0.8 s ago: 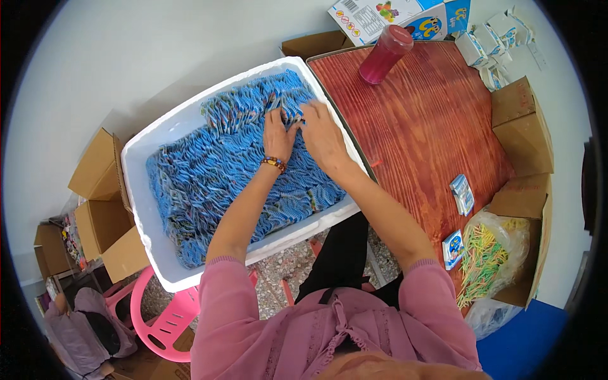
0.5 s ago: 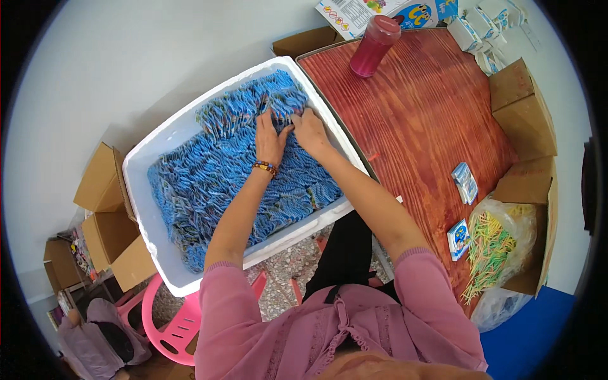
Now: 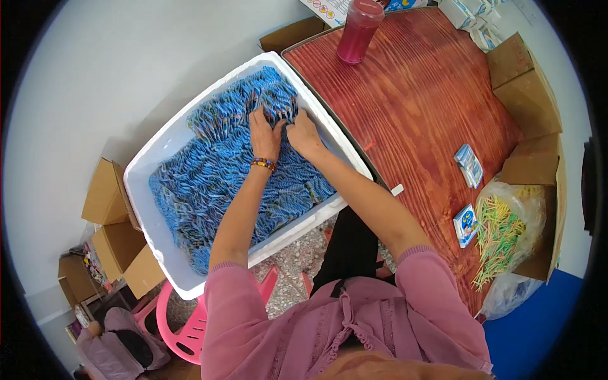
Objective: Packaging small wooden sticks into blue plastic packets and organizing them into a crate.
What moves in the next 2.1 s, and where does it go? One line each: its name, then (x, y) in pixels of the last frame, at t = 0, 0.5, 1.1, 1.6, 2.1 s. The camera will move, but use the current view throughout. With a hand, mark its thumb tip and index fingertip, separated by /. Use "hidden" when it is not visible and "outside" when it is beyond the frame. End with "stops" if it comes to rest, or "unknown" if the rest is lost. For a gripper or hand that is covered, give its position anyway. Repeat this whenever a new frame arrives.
left hand: (283, 121)/(262, 106) (281, 119)/(268, 113) (272, 123)/(251, 109) (263, 121)/(244, 107) (442, 210)/(444, 203)
right hand: (291, 126)/(298, 117) (288, 120)/(296, 113) (458, 171)/(459, 167) (471, 189)/(479, 180) (468, 228)/(473, 231)

